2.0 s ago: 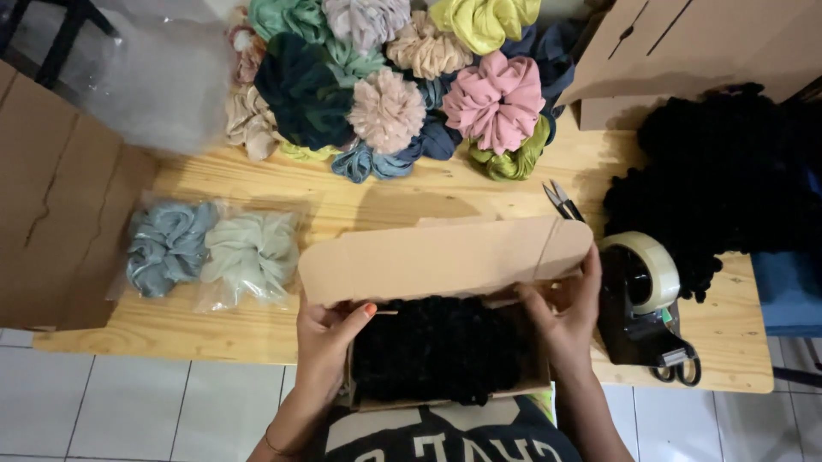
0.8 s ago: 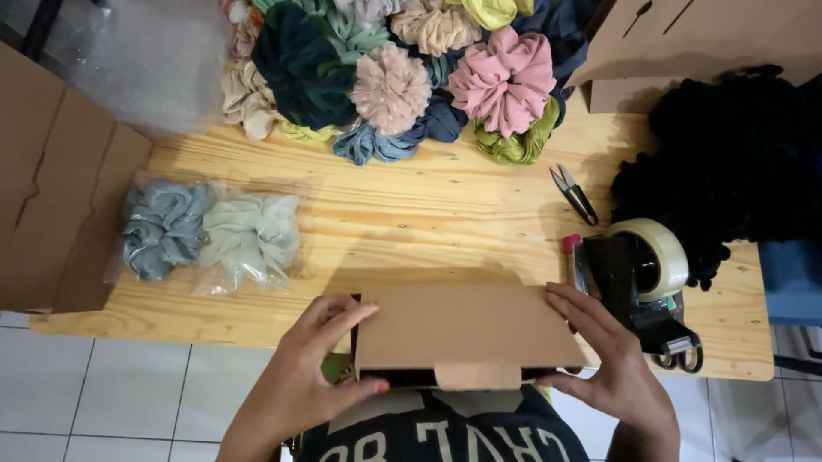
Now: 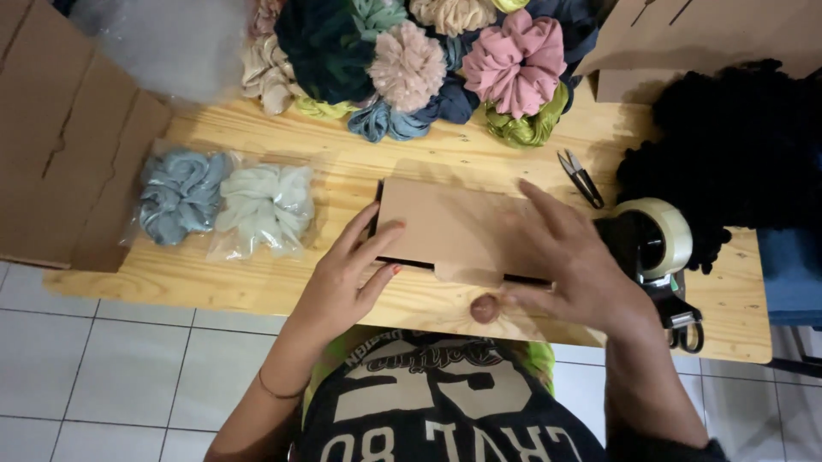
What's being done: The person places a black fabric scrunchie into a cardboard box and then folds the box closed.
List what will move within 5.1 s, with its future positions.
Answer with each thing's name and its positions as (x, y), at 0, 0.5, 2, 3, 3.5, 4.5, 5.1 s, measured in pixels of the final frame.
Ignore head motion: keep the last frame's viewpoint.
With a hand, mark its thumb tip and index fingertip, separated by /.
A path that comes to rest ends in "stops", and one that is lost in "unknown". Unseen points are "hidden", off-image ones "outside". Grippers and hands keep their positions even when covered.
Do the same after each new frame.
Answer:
left hand: (395, 266)/(406, 227) (399, 267)/(394, 222) (401, 270)/(393, 223) (404, 268)/(389, 222) (405, 269)/(394, 227) (411, 281)/(423, 263) (418, 276)/(423, 266)
right hand: (500, 305)/(502, 213) (460, 285)/(447, 222) (460, 280)/(443, 222) (446, 269)/(434, 224) (438, 264)/(430, 224) (443, 269)/(445, 237) (474, 275)/(461, 255)

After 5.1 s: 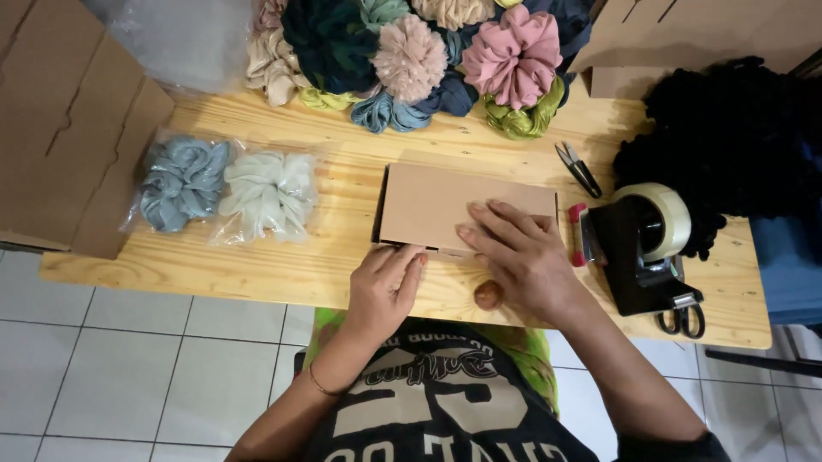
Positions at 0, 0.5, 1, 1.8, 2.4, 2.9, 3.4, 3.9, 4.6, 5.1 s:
brown cardboard mailer box: (469, 213) (466, 214) (466, 215) (467, 217) (466, 215) (475, 217) (472, 218) (472, 218) (473, 215) (311, 96)
left hand: (422, 257)/(427, 246) (421, 254)/(427, 247) (419, 256)/(425, 246) (388, 257)/(386, 240) (357, 212)/(308, 169) (400, 229)/(356, 185) (345, 185)/(341, 154) (416, 212)/(368, 144) (411, 270)/(434, 189) (235, 257)/(134, 121)
right hand: (477, 256)/(464, 236) (479, 266)/(470, 233) (487, 259)/(472, 233) (448, 259)/(448, 230) (549, 257)/(574, 217) (530, 242)/(564, 203) (597, 207)/(590, 190) (563, 236)/(608, 185) (496, 268)/(500, 212) (564, 240)/(592, 205)

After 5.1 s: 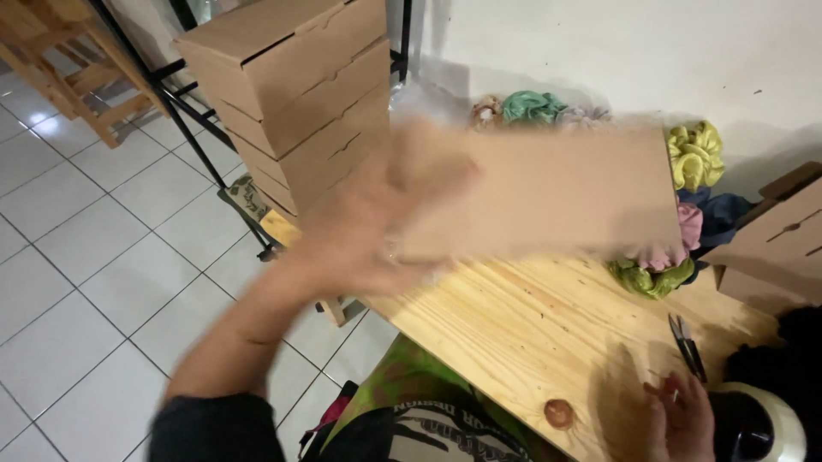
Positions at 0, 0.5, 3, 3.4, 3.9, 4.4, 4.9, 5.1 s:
brown cardboard mailer box: (539, 193) (268, 15) hidden (256, 8) (256, 8) outside (258, 7) (249, 11)
stack of brown cardboard boxes: (295, 103) (295, 103) (295, 103) (295, 103) (295, 103) (297, 117) (297, 124) (290, 123)
left hand: (445, 258)/(473, 171) (237, 34)/outside unknown
right hand: (653, 401)/(694, 382) (625, 395)/(639, 370) (617, 385)/(616, 372) (485, 297)/(479, 268) (416, 117)/(409, 121) (377, 116)/(390, 112) (374, 113)/(388, 113) (365, 111)/(378, 110)

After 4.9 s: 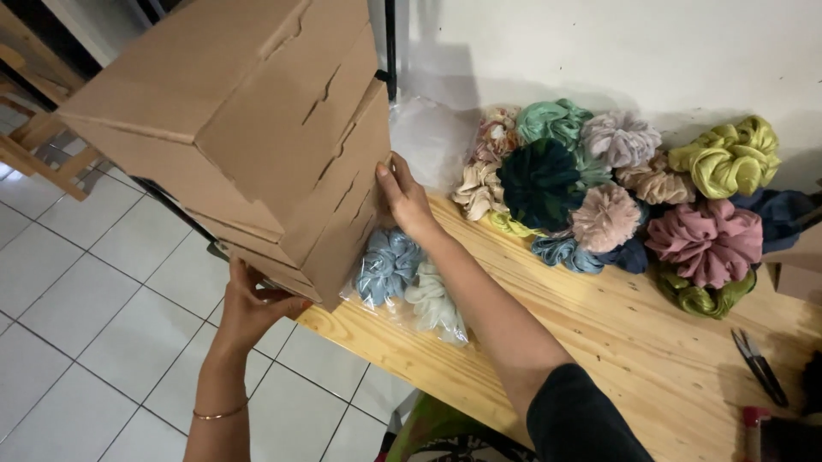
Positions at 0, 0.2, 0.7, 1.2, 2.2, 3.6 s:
brown cardboard mailer box: (221, 77) (211, 87) (195, 73) (245, 35) outside hidden
stack of brown cardboard boxes: (289, 193) (282, 195) (273, 198) (311, 156) (470, 75) (416, 54)
left hand: (310, 311)/(248, 240) (313, 307)/(262, 250) (293, 309)/(241, 253) (328, 272)/(268, 211) (410, 175)/(395, 100) (401, 113)/(332, 53)
right hand: (375, 161)/(386, 150) (366, 164)/(376, 151) (367, 160)/(373, 149) (412, 122)/(420, 117) (493, 86)/(478, 90) (460, 172)/(482, 134)

